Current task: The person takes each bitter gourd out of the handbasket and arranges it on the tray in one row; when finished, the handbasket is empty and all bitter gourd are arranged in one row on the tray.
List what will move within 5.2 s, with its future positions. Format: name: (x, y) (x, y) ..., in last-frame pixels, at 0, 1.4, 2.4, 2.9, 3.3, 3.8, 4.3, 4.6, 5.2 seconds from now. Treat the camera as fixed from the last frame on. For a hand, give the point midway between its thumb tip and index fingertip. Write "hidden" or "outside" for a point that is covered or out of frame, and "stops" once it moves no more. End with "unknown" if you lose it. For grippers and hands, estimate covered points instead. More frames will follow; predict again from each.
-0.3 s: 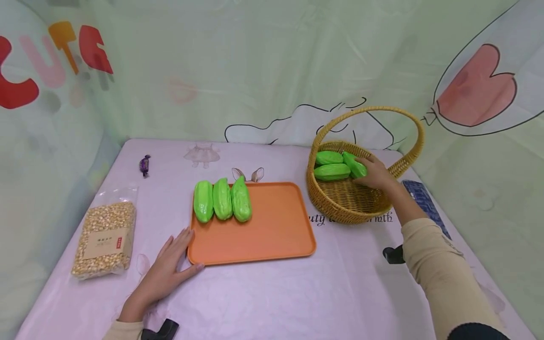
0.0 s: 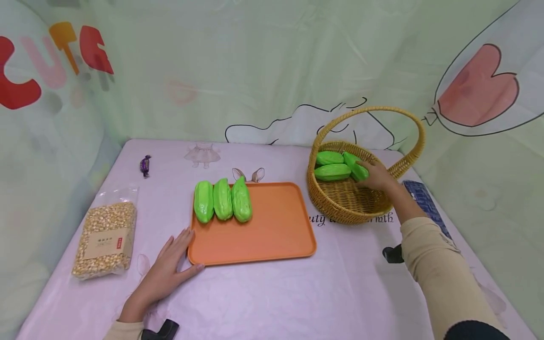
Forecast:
green bitter gourd: (355, 166) (357, 170) (366, 167) (364, 176) (356, 182) (336, 188) (307, 187) (295, 186) (268, 193)
right hand: (368, 173) (367, 172) (377, 171) (376, 180) (368, 187) (351, 193) (321, 192) (307, 193) (279, 197)

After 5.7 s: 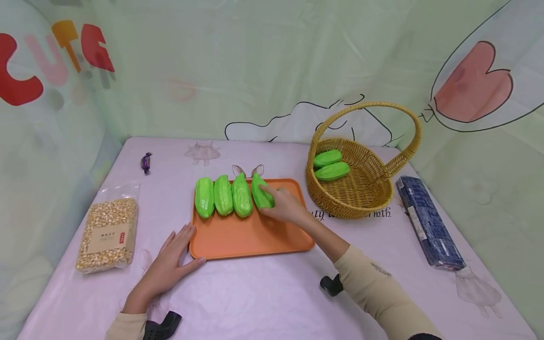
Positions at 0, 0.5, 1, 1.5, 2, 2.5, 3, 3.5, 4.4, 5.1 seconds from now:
green bitter gourd: (332, 171) (332, 171) (332, 171) (332, 171) (332, 171) (331, 172) (330, 173) (330, 173) (341, 172) (353, 173)
right hand: (272, 197) (268, 196) (267, 195) (291, 172) (331, 166) (347, 171) (346, 174) (345, 174) (355, 175) (366, 176)

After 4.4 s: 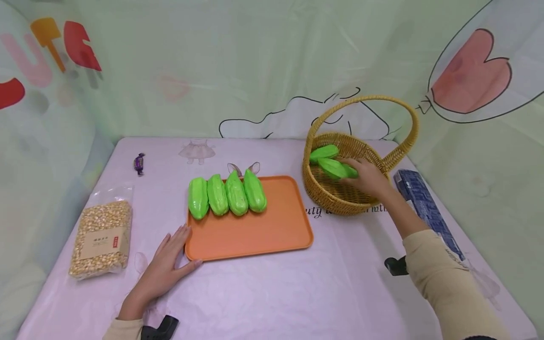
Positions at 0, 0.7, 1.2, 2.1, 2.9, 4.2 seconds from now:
green bitter gourd: (337, 169) (350, 170) (343, 179) (308, 189) (279, 193) (275, 193)
right hand: (353, 171) (363, 171) (354, 178) (319, 187) (289, 187) (299, 175)

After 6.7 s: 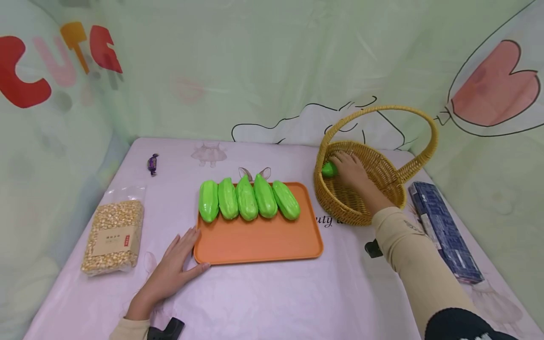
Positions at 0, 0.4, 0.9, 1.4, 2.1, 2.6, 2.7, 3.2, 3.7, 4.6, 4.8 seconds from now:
green bitter gourd: (332, 168) (335, 167) (339, 167) (348, 169) (351, 182) (326, 195) (321, 196) (307, 204) stops
right hand: (345, 169) (346, 166) (349, 159) (359, 156) (365, 166) (337, 178) (331, 181) (316, 189) (316, 188) (320, 191) (321, 190)

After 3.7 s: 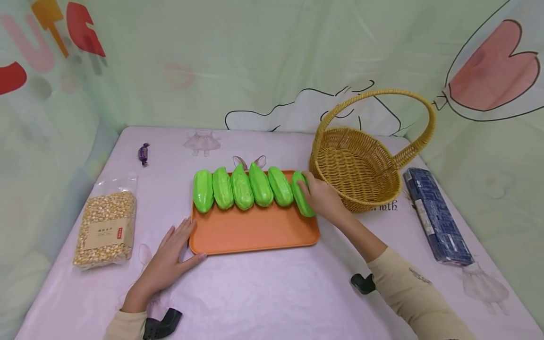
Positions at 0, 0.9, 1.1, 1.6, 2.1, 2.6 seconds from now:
right hand: (313, 177) (316, 180) (317, 180) (335, 181) (388, 169) (411, 177)

